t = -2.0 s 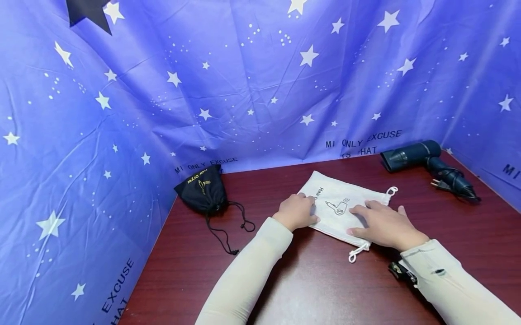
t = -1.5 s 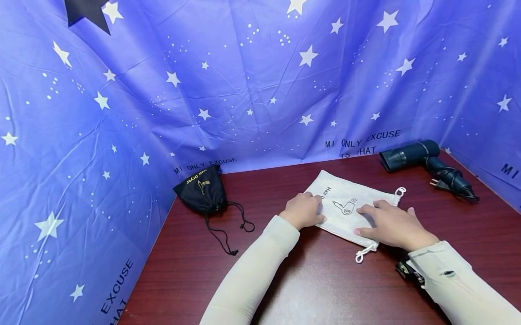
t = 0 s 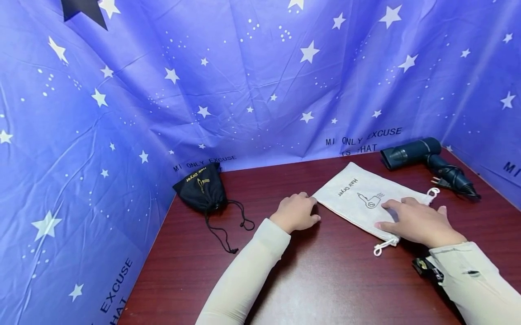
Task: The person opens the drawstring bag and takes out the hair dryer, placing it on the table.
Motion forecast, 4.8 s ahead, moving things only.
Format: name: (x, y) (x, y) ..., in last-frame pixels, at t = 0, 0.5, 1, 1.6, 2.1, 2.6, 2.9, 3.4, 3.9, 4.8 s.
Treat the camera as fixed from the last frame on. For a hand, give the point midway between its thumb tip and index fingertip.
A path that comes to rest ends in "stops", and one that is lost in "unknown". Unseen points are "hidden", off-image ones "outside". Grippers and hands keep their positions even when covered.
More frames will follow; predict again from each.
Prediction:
white drawstring bag: (374, 200) (382, 199) (388, 198) stops
left hand: (324, 212) (324, 219) (324, 220) (324, 220) (322, 220) (303, 211) (273, 201) (240, 193) (217, 187) (209, 194)
right hand: (388, 215) (393, 215) (401, 214) (407, 214) (406, 213) (375, 209) (333, 207) (284, 201) (255, 204) (227, 203)

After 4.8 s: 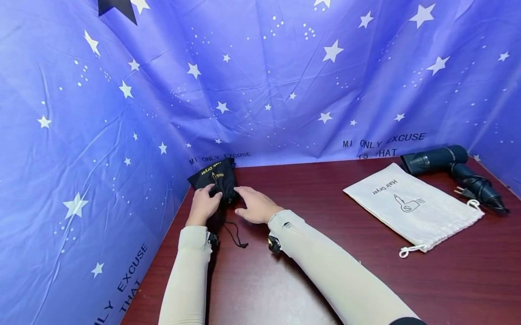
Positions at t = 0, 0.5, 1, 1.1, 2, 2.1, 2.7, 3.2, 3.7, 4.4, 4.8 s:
black drawstring bag: (215, 182) (218, 182) (221, 184) (222, 184) (228, 186) (228, 186) (235, 187) (242, 187) (249, 189) (256, 191) (261, 194)
left hand: (223, 188) (232, 193) (236, 195) (238, 195) (243, 197) (244, 198) (251, 199) (257, 202) (264, 204) (270, 208) (275, 213)
right hand: (241, 199) (243, 204) (249, 206) (251, 206) (258, 211) (259, 211) (267, 214) (274, 218) (280, 222) (286, 226) (291, 230)

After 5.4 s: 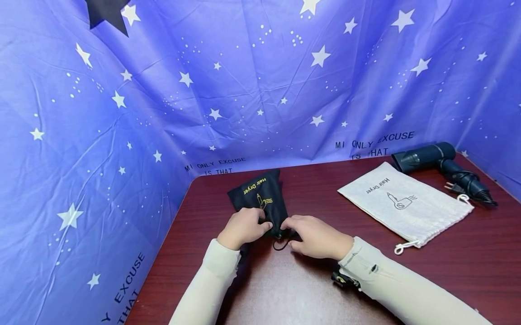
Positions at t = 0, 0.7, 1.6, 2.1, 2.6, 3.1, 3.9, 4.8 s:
left hand: (275, 225) (270, 231) (278, 236) (278, 236) (275, 234) (274, 233) (275, 233) (274, 228)
right hand: (293, 237) (293, 234) (293, 230) (292, 231) (292, 231) (293, 230) (295, 230) (294, 226)

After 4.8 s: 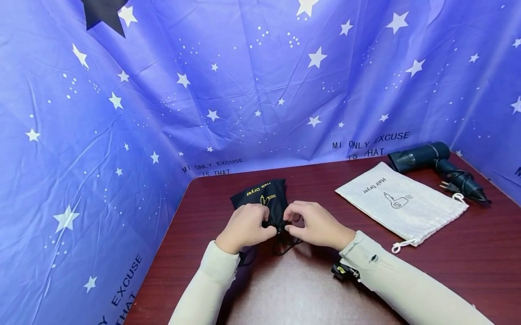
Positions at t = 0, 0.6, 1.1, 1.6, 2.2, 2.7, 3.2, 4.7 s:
right hand: (292, 226) (292, 230) (292, 227) (296, 228) (298, 226) (299, 225) (301, 223) (306, 219)

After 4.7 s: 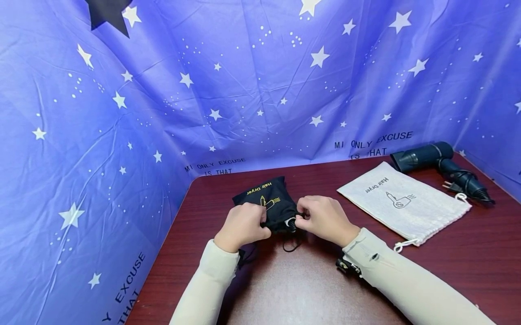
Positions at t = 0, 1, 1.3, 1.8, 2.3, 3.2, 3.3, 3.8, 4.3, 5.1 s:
right hand: (308, 218) (309, 216) (310, 215) (311, 214) (312, 212) (315, 209) stops

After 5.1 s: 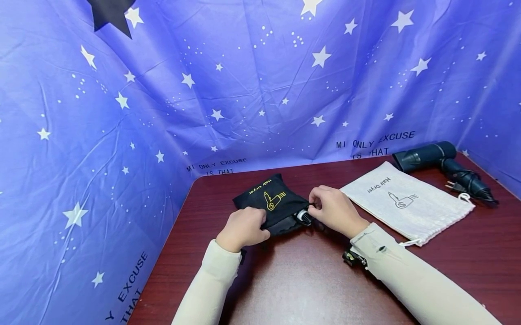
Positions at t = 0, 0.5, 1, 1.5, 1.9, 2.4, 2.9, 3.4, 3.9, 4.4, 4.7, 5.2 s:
left hand: (268, 231) (268, 233) (277, 227) (269, 209) (263, 200) (253, 196) (250, 199) (245, 204) (246, 206) (247, 207) (244, 210) (243, 209)
right hand: (320, 206) (317, 208) (311, 215) (310, 210) (309, 214) (307, 220) (307, 215) stops

